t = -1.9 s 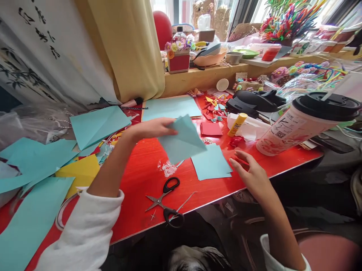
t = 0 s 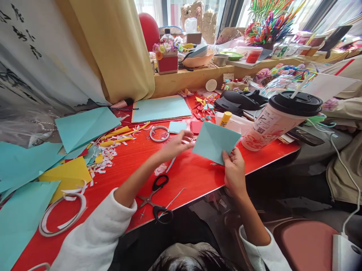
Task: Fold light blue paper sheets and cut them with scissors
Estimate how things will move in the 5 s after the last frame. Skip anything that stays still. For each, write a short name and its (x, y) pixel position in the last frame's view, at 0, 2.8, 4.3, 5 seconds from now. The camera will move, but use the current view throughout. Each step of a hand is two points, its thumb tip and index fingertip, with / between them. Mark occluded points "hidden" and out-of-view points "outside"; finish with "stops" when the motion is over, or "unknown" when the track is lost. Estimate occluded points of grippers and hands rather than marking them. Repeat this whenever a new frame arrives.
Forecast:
stack of light blue paper squares: (216, 143) (222, 85) (191, 109) (189, 109)
small light blue paper squares: (177, 127) hidden (189, 117) (189, 120)
small red paper squares: (196, 127) hidden (187, 111) (188, 115)
right hand: (222, 149)/(221, 147) (224, 101)/(224, 96) (191, 119)/(196, 105) (193, 123)/(192, 113)

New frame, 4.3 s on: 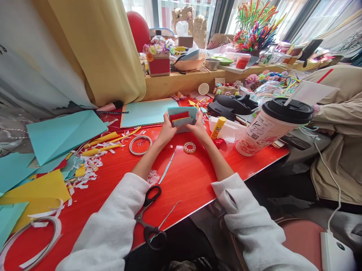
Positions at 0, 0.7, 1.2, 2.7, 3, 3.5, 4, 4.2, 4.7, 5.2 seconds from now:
stack of light blue paper squares: (184, 114) (182, 115) (192, 119) (189, 130) stops
small light blue paper squares: (182, 123) (183, 125) (167, 125) (166, 125) (167, 133) stops
left hand: (180, 127)/(172, 110) (179, 128)/(178, 123) (168, 126)/(164, 119) (166, 129)/(164, 116) (167, 136)/(165, 127) (101, 96)/(99, 95) outside outside outside unknown
right hand: (185, 125)/(190, 110) (186, 129)/(185, 118) (200, 124)/(197, 119) (176, 129)/(174, 115) (176, 134)/(171, 123) outside/(86, 217) unknown

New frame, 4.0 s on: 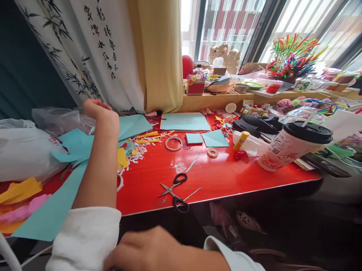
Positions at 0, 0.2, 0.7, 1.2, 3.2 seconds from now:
large creased light blue paper sheet: (133, 126) (133, 126) (133, 126) (133, 126) (123, 88)
left hand: (100, 89)/(104, 88) (114, 97)/(109, 98) (112, 101)/(107, 102) unknown
right hand: outside (134, 219)/(125, 207) (144, 200)/(135, 204) (194, 107)/(188, 117) (161, 131)/(153, 120)

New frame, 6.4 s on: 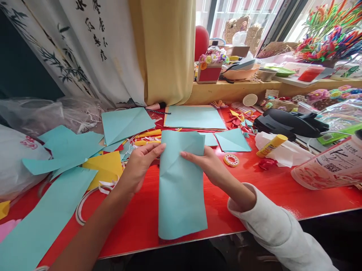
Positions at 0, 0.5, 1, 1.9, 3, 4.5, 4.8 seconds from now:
large creased light blue paper sheet: (182, 184) (180, 192) (182, 193) (180, 195) (176, 153) (193, 185) (187, 188)
left hand: (165, 145)/(169, 143) (170, 150)/(170, 145) (167, 148)/(166, 145) (159, 143)/(159, 146) (172, 152)/(172, 151) unknown
right hand: (182, 154)/(177, 146) (188, 146)/(190, 155) (189, 146)/(191, 156) (187, 147)/(193, 159) (185, 153)/(184, 158) (205, 129)/(187, 150) (193, 145)/(188, 150)

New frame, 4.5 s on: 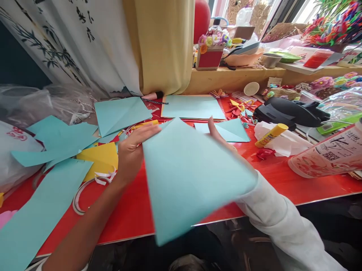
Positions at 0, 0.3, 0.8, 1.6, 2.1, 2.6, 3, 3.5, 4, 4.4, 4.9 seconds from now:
large creased light blue paper sheet: (189, 175) (183, 177) (186, 183) (184, 199) (187, 174) (183, 179) (184, 179) (231, 253) (193, 196) (190, 164) (177, 140)
right hand: (204, 117)/(184, 139) (190, 134)/(184, 139) (188, 136)/(190, 145) (163, 140)/(162, 145) (190, 117)/(190, 123) (177, 133)/(181, 139) (184, 126)/(187, 132) (199, 111)/(201, 122) (176, 151)/(179, 151) (196, 121)/(196, 128) (192, 122)/(193, 112)

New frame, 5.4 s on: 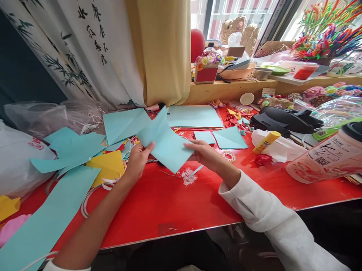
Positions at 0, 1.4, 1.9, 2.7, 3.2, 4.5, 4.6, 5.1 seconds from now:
large creased light blue paper sheet: (165, 142) (165, 150) (167, 152) (175, 163) (184, 158) (194, 144) (192, 146) (186, 160)
left hand: (156, 143)/(157, 140) (158, 143)/(157, 139) (155, 142)/(156, 142) (163, 147)/(159, 157) (173, 158)/(172, 170) (171, 185)/(169, 193) (162, 175)/(164, 178) (179, 148)/(177, 156)
right hand: (183, 142)/(179, 144) (175, 150)/(175, 156) (174, 154)/(175, 158) (167, 141)/(167, 136) (172, 130)/(177, 138) (189, 120)/(192, 129) (188, 120)/(192, 130) (174, 129)/(183, 141)

